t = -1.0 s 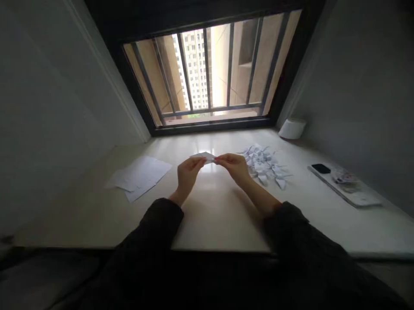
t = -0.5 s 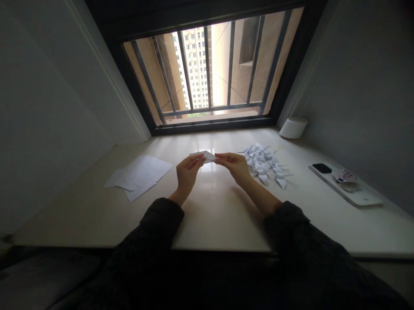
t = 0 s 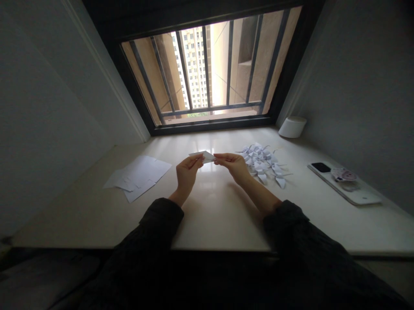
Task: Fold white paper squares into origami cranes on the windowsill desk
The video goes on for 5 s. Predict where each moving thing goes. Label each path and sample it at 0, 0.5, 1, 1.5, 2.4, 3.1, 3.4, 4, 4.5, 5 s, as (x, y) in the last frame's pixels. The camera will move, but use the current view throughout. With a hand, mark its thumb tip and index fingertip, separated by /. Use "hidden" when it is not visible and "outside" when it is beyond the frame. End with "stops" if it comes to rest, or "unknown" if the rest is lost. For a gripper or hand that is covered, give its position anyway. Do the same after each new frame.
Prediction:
right hand: (215, 161)/(215, 155) (215, 159)/(214, 154) (211, 161)/(211, 165) (212, 162)/(211, 164) (212, 162)/(212, 164) (211, 163)/(211, 167) (213, 162)/(211, 166) (211, 162)/(208, 162) (214, 161)/(213, 157) (212, 163)/(211, 159)

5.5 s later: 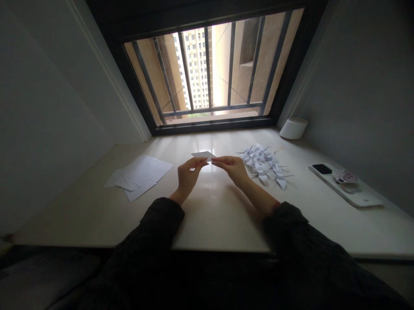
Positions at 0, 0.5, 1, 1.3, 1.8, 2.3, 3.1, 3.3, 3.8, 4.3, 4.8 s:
left hand: (208, 163)/(207, 159) (208, 164)/(208, 160) (208, 163)/(207, 160) (207, 163)/(207, 159) (205, 162)/(205, 160) (205, 161)/(204, 159) (207, 162)/(205, 159) (206, 162)/(205, 159) (206, 159)/(204, 158) (206, 159)/(202, 158) (206, 161)/(200, 163)

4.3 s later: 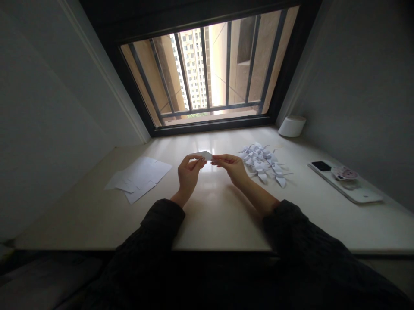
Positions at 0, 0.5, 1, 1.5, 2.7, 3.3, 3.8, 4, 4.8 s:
partly folded white paper crane: (204, 155) (205, 157) (204, 158) (204, 158) (205, 167) (211, 160) stops
right hand: (214, 161)/(213, 157) (211, 166)/(211, 152) (211, 165)/(211, 157) (211, 164)/(210, 159) (209, 166)/(210, 157) (213, 161)/(217, 158) (208, 171)/(206, 161) (211, 166)/(208, 157) (213, 164)/(211, 161)

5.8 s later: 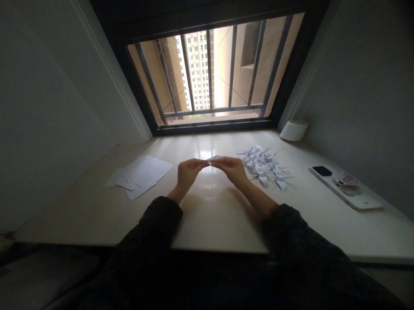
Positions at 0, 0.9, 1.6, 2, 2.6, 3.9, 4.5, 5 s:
left hand: (208, 165)/(207, 161) (207, 163)/(206, 157) (209, 163)/(207, 156) (210, 163)/(207, 156) (209, 164)/(206, 156) (206, 162)/(204, 153) (212, 166)/(212, 167) (213, 166)/(213, 168)
right hand: (213, 165)/(212, 162) (212, 163)/(213, 158) (216, 159)/(217, 156) (217, 159)/(217, 156) (216, 159)/(218, 156) (218, 158)/(219, 155) (215, 160)/(223, 160) (212, 164)/(213, 158)

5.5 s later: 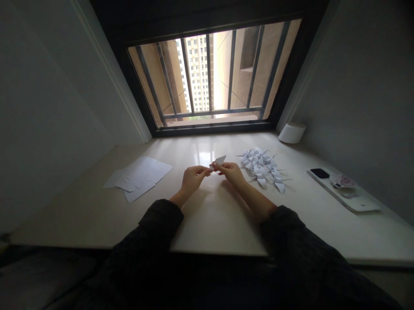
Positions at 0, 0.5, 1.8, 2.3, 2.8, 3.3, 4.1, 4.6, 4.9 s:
partly folded white paper crane: (219, 162) (218, 162) (218, 161) (217, 162) (211, 171) (208, 163) stops
right hand: (214, 163)/(211, 166) (214, 163)/(213, 165) (214, 162)/(215, 165) (213, 164)/(214, 165) (208, 176)/(209, 159) (213, 165)/(213, 160) (212, 166)/(210, 165) (212, 168)/(209, 166) (208, 170)/(208, 166)

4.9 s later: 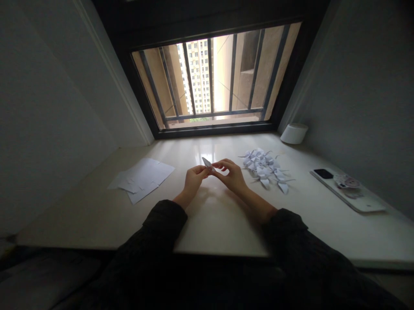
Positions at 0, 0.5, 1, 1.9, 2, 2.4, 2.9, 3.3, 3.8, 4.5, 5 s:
left hand: (212, 167)/(211, 170) (214, 170)/(213, 168) (212, 168)/(211, 168) (212, 168)/(208, 165) (211, 167)/(206, 162) (212, 168)/(208, 160) (211, 167)/(213, 169) (211, 166)/(213, 169) (209, 165)/(210, 169) stops

